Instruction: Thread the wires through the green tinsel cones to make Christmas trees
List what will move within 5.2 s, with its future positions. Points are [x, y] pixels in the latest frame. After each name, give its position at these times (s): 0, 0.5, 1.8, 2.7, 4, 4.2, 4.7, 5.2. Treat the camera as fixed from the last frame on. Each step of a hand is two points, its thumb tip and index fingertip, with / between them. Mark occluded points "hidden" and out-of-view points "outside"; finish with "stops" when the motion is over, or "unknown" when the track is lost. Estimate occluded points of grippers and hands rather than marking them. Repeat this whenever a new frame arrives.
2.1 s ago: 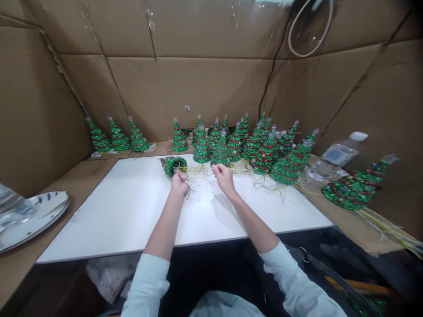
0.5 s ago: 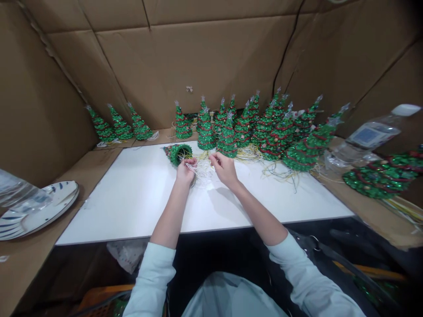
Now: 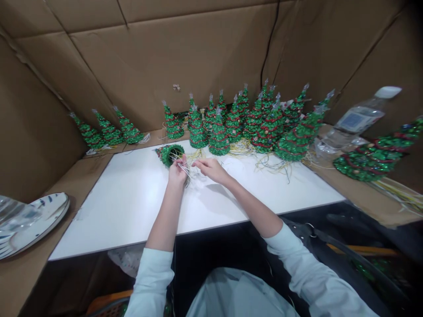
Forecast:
green tinsel cone with wires: [171, 155] [172, 154] [172, 155] [171, 159] [183, 156] [187, 155] [193, 154] [196, 153]
left hand: [178, 161]/[176, 160] [174, 161]/[175, 160] [175, 159]/[176, 157] [171, 168]/[170, 170] [178, 169]/[179, 170] [179, 168]/[180, 167] [184, 166]/[184, 165] [186, 165]/[187, 165]
right hand: [195, 161]/[193, 169] [197, 159]/[196, 173] [192, 168]/[191, 181] [182, 151]/[182, 154] [203, 144]/[199, 143] [207, 145]/[202, 144] [216, 146]/[211, 144] [221, 146]/[215, 142]

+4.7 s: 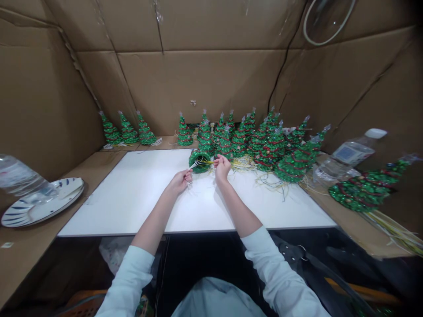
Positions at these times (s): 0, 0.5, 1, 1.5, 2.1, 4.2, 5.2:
right hand: [222, 157]/[217, 155] [226, 157]/[221, 154] [218, 157]/[215, 157] [218, 161]/[216, 159] [213, 165]/[211, 161] [202, 172]/[205, 162] [276, 129]/[284, 123]

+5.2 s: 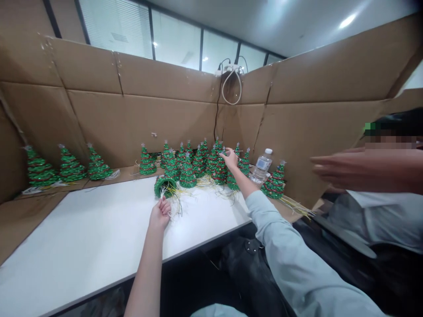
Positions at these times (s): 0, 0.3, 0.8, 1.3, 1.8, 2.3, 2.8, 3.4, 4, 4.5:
pair of tinsel Christmas trees: [180, 172] [180, 172] [180, 172] [180, 172] [180, 172] [180, 172] [177, 172] [193, 145] [217, 105] [225, 134]
right hand: [221, 154]/[225, 150] [230, 152]/[232, 153] [232, 177]/[243, 170] unknown

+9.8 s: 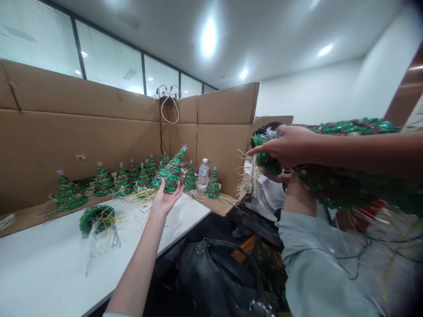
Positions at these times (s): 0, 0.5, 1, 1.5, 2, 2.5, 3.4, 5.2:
pair of tinsel Christmas trees: [268, 154] [268, 151] [288, 105] hidden hidden hidden hidden hidden
tinsel Christmas tree with tag: [171, 173] [172, 175] [172, 175] [172, 178] [177, 176] [178, 183] [177, 182] [176, 185]
left hand: [164, 179]/[170, 178] [164, 181]/[170, 181] [166, 180]/[171, 180] [166, 184]/[171, 184] [165, 189]/[168, 191] [160, 197]/[160, 195] [153, 184]/[153, 186] [101, 230]/[89, 239]
right hand: [265, 149]/[257, 157] [282, 113]/[279, 128] [273, 138]/[268, 134] [187, 159]/[190, 160] [181, 158]/[181, 164] [177, 169]/[176, 176] [174, 170]/[175, 174] [102, 225]/[98, 233]

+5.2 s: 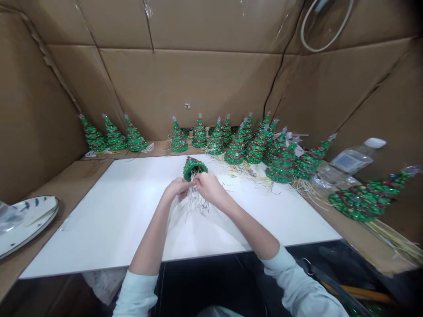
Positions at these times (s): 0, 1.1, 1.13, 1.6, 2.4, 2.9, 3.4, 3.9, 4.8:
left hand: [197, 184]/[188, 187] [201, 193]/[198, 192] [199, 193]/[197, 192] [199, 179]/[198, 179] [198, 180]/[201, 179] [196, 167]/[197, 166] [200, 170]/[198, 167] [196, 170]/[196, 168] [207, 181]/[207, 179]
right hand: [199, 183]/[195, 188] [201, 182]/[203, 186] [200, 183]/[203, 187] [206, 177]/[206, 177] [205, 173]/[203, 171] [215, 160]/[211, 159] [203, 169]/[203, 170] [199, 176]/[196, 176] [203, 175]/[202, 176]

